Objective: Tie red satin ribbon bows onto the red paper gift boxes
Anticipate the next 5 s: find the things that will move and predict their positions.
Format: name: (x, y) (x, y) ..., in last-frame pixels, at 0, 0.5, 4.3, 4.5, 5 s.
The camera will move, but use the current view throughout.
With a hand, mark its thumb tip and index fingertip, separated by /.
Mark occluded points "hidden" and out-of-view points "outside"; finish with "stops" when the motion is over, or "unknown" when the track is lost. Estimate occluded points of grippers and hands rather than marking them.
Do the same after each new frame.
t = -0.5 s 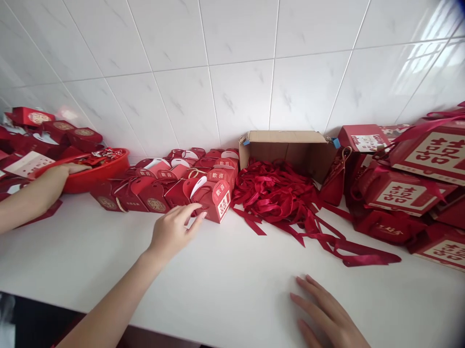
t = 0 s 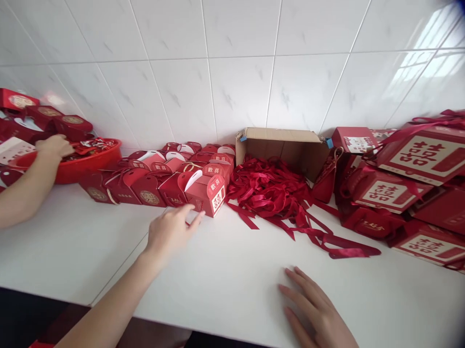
small red gift box with rope handle: (207, 193) (209, 214) (255, 219) (256, 219) (259, 221)
left hand: (202, 214)/(194, 211) (208, 213)/(210, 208) (250, 215)/(251, 210) (251, 215)/(254, 207) (252, 216)/(258, 207)
right hand: (290, 308)/(280, 288) (304, 314)/(286, 287) unknown

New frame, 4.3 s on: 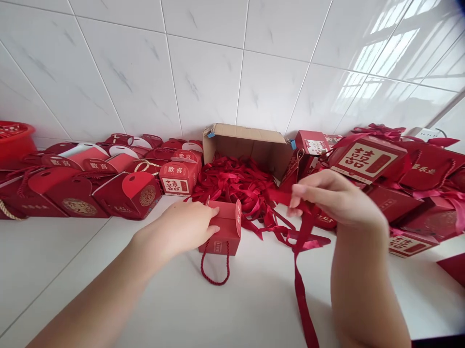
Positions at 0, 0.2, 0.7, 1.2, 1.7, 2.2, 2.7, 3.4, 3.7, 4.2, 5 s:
small red gift box with rope handle: (222, 228) (222, 228) (226, 230) (225, 233) (223, 235) (222, 229) (233, 233) (233, 236) stops
red satin ribbon: hidden (291, 270) (284, 272) (276, 269) (263, 259) (287, 201) (262, 225) (258, 226) stops
left hand: (216, 225)/(218, 217) (217, 224)/(221, 214) (218, 225)/(225, 214) (232, 211)/(237, 200) (236, 186)/(237, 194) (221, 210)/(207, 213) (226, 207)/(227, 207) (223, 208)/(225, 192) (220, 209)/(225, 191) (222, 209)/(227, 193) (223, 210)/(228, 197)

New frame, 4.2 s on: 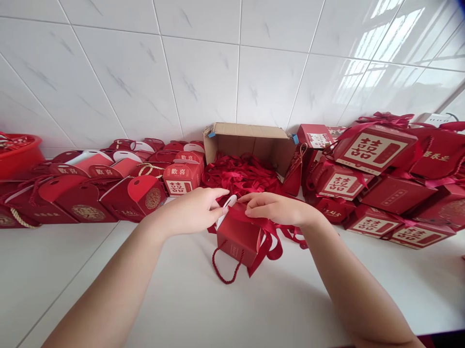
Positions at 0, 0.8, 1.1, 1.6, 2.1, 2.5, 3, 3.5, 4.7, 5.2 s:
red satin ribbon: (264, 225) (264, 224) (264, 222) (264, 221) (263, 222) (258, 219) (229, 211) (238, 208) stops
left hand: (227, 209)/(231, 192) (228, 209)/(232, 196) (228, 210)/(233, 197) (229, 209)/(232, 195) (228, 211)/(232, 196) (231, 198)/(222, 203) (186, 174)/(181, 164) (206, 214)/(203, 217) unknown
right hand: (245, 214)/(261, 223) (247, 211)/(259, 222) (247, 210)/(259, 222) (247, 205)/(251, 218) (241, 205)/(248, 216) (239, 193)/(245, 208) (270, 235)/(270, 226) (273, 219)/(270, 217) (295, 189)/(316, 197) (294, 157)/(280, 165)

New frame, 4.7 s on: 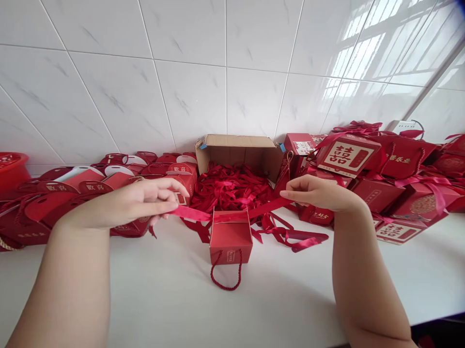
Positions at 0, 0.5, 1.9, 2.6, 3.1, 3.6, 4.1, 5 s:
small red gift box with rope handle: (231, 238) (231, 238) (227, 260) (230, 269) (231, 270) (230, 269) (230, 268) (233, 249)
red satin ribbon: (231, 216) (226, 217) (220, 240) (222, 247) (222, 248) (223, 248) (221, 247) (228, 227)
right hand: (280, 195)/(300, 201) (274, 167)/(263, 175) (283, 184)/(279, 167) (283, 187)/(279, 171) (284, 190)/(279, 172) (286, 190)/(281, 172) (287, 185)/(283, 169) (272, 174)/(272, 163)

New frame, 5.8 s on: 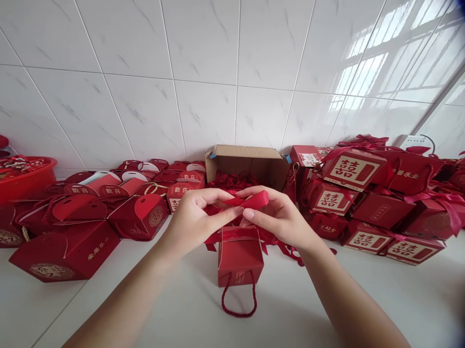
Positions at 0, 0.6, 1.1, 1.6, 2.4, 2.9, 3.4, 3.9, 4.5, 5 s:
small red gift box with rope handle: (240, 257) (240, 257) (240, 257) (240, 257) (240, 257) (243, 259) (242, 261) (243, 263) (240, 266) (242, 274)
red satin ribbon: (242, 202) (235, 208) (233, 206) (240, 213) (240, 242) (243, 242) (242, 244) (243, 250) (242, 252) (252, 241)
left hand: (243, 209)/(242, 206) (234, 201)/(231, 194) (234, 195)/(232, 198) (205, 212)/(201, 206) (207, 241)/(202, 238) (235, 247)/(225, 239) (237, 250)/(236, 241) (226, 247)/(202, 250) (225, 246)/(216, 238) (242, 232)/(247, 215)
right hand: (247, 214)/(238, 197) (254, 207)/(236, 215) (254, 204)/(236, 207) (282, 203)/(277, 209) (288, 235)/(284, 225) (252, 242)/(259, 245) (254, 243)/(269, 256) (263, 247)/(279, 257) (273, 254)/(269, 259) (260, 248)/(257, 237)

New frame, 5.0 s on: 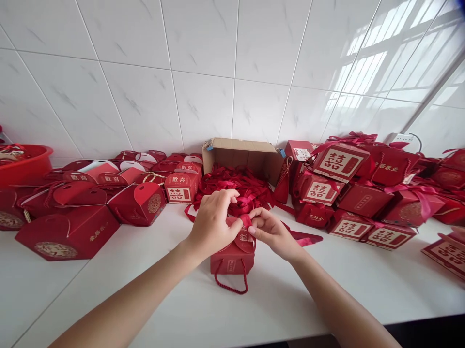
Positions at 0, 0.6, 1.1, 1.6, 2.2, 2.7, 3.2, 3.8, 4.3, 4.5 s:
small red gift box with rope handle: (233, 250) (236, 248) (236, 254) (236, 253) (237, 252) (237, 255) (236, 257) (238, 258) (233, 259) (230, 263)
red satin ribbon: (243, 222) (234, 226) (232, 231) (237, 213) (236, 225) (237, 226) (236, 230) (238, 231) stops
left hand: (235, 216)/(239, 200) (225, 230)/(219, 221) (232, 225)/(216, 242) (231, 196)/(238, 198) (234, 226)/(231, 219) (235, 228)/(232, 230) (230, 234)/(231, 237) (231, 232)/(229, 234) (232, 234)/(233, 232) (234, 233)/(234, 235)
right hand: (250, 228)/(248, 220) (241, 228)/(238, 230) (238, 231)/(236, 233) (238, 225)/(249, 242) (238, 225)/(245, 242) (241, 226)/(249, 230) (241, 232)/(238, 227) (240, 233)/(240, 239) (240, 232)/(237, 245) (241, 236)/(235, 246)

